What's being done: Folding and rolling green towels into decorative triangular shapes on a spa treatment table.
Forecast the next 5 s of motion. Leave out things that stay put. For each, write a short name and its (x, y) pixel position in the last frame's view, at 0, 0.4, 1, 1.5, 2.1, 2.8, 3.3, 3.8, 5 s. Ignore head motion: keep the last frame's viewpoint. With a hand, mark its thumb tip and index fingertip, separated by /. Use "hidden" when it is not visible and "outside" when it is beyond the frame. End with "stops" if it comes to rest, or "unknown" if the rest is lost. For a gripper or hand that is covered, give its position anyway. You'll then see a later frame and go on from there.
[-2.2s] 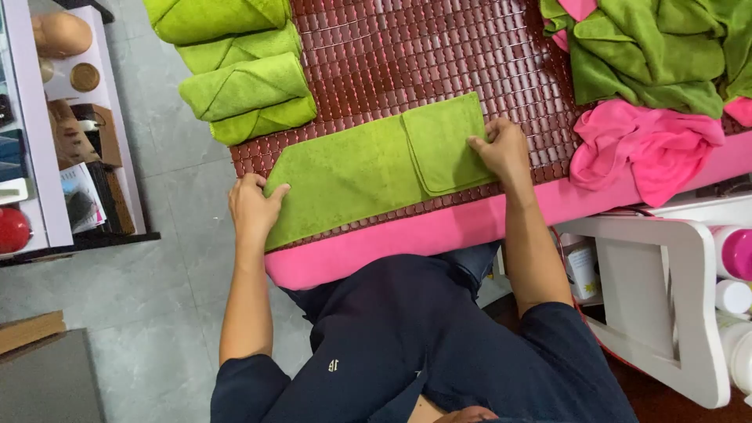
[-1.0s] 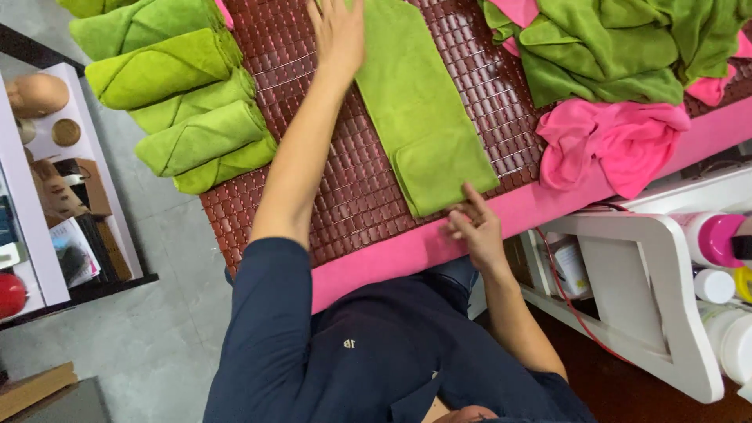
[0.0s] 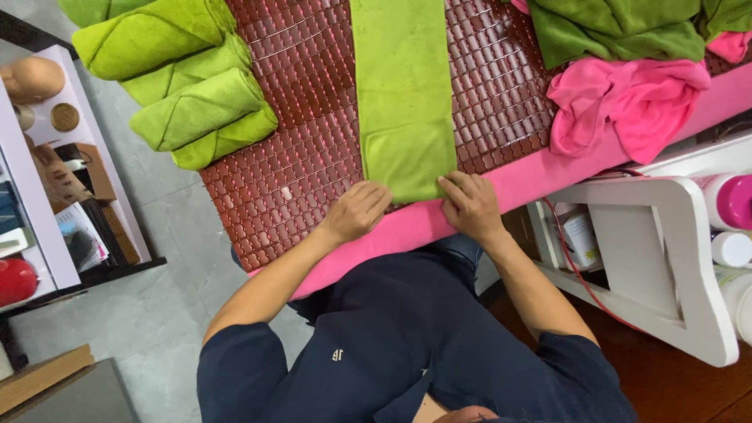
left hand: (387, 204)/(392, 195) (386, 205)/(385, 185) (389, 211)/(387, 184) (379, 188)/(383, 183) (380, 184)/(382, 188) (376, 180)/(382, 170) (379, 164)/(385, 162) (381, 181)/(384, 167) (383, 154)/(382, 134)
right hand: (450, 192)/(438, 179) (437, 190)/(438, 182) (432, 211)/(436, 175) (440, 183)/(440, 181) (440, 180)/(431, 181) (428, 192)/(434, 172) (432, 158)/(443, 154) (437, 174)/(440, 164) (401, 159)/(400, 137)

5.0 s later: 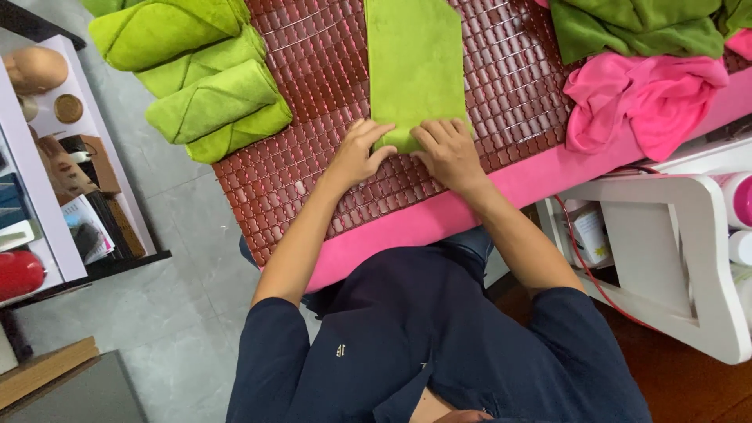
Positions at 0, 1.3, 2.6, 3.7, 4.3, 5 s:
light green towel: (417, 85) (410, 109) (406, 99) (397, 135) (403, 120) (370, 137)
left hand: (397, 149)/(397, 128) (393, 164)/(385, 150) (381, 149)/(368, 127) (392, 183)/(391, 143) (382, 139)/(369, 115) (385, 130)/(366, 120)
right hand: (414, 154)/(414, 132) (406, 178)/(408, 152) (389, 139)/(409, 121) (407, 172)/(408, 144) (380, 125)/(403, 118) (375, 173)/(384, 145)

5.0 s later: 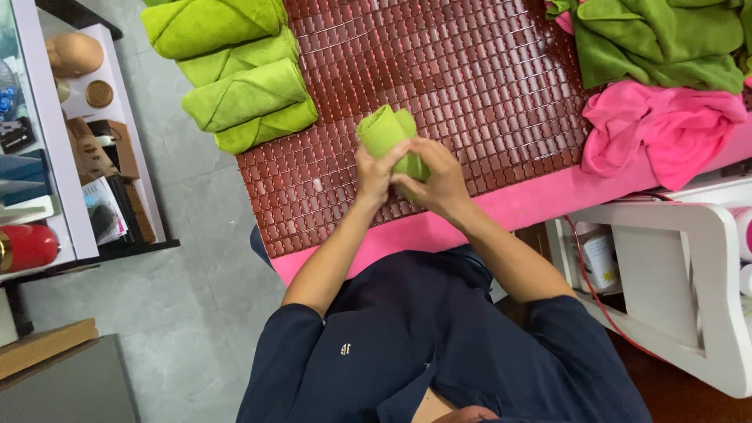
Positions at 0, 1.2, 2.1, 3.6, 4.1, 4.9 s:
light green towel: (392, 143) (379, 174) (373, 181) (368, 181) (366, 180) (363, 172)
left hand: (407, 138)/(389, 127) (395, 159)/(403, 150) (394, 175)/(397, 163) (402, 167)/(405, 165) (391, 198)/(397, 140) (397, 171)/(383, 143)
right hand: (394, 178)/(405, 152) (409, 172)/(401, 169) (411, 175)/(402, 180) (415, 172)/(410, 167) (398, 168)/(403, 165) (393, 165)/(397, 172)

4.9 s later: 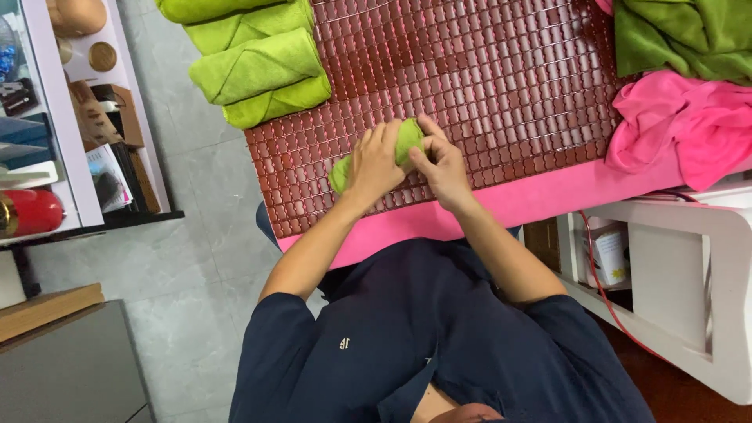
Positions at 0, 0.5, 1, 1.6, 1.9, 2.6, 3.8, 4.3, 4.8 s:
light green towel: (378, 155) (414, 142) (408, 139) (414, 124) (410, 152) (418, 155) (413, 155) stops
left hand: (413, 157)/(401, 125) (396, 174)/(372, 133) (413, 172)/(408, 122) (406, 104)/(387, 87) (413, 169)/(397, 129) (411, 182)/(409, 146) (442, 170)/(448, 124) (448, 153)/(450, 123) (441, 157)/(452, 123)
right hand: (411, 151)/(414, 157) (444, 162)/(438, 121) (409, 129)/(426, 127) (411, 91)/(416, 86) (414, 173)/(425, 127) (473, 147)/(473, 133) (458, 147)/(466, 151) (451, 148)/(459, 149) (449, 148)/(459, 149)

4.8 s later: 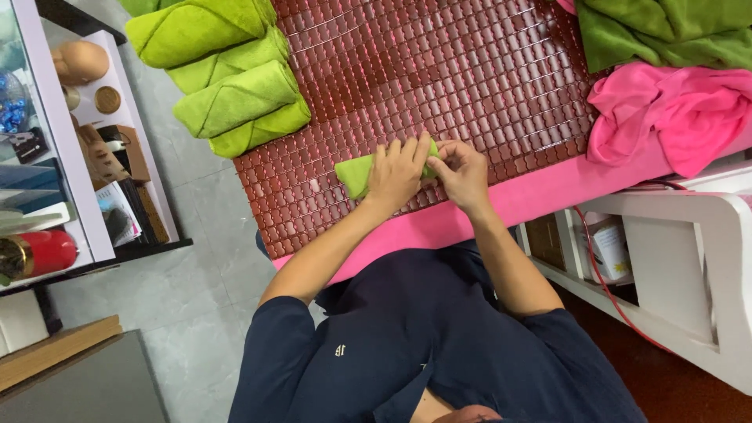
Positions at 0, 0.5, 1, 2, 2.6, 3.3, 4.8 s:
light green towel: (387, 168) (390, 165) (390, 162) (367, 165) (379, 190) (376, 178) outside
left hand: (421, 167)/(424, 133) (424, 177)/(430, 128) (385, 172)/(369, 132) (392, 190)/(372, 135) (382, 209)/(372, 162) (396, 190)/(395, 138) (328, 96)/(327, 64)
right hand: (422, 159)/(432, 158) (430, 162)/(434, 155) (414, 167)/(418, 134) (397, 180)/(405, 125) (416, 200)/(405, 151) (403, 169)/(398, 149) (455, 122)/(457, 123)

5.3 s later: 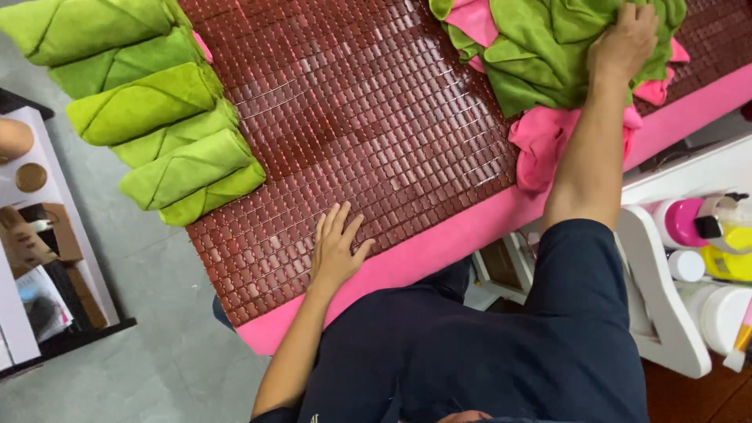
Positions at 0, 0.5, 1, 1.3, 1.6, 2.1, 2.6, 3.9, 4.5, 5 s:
darker green towel: (644, 35) (512, 89) (381, 142) (376, 159) (375, 160) (366, 156) (365, 168) (263, 54) (366, 138) (376, 97)
left hand: (372, 241)/(364, 215) (372, 241)/(365, 219) (397, 233)/(382, 209) (333, 239)/(308, 227) (371, 257)/(383, 245) (354, 243)/(363, 223) (331, 262)/(329, 260) (273, 95)/(267, 71) (305, 273)/(329, 260) (241, 98)/(243, 53)

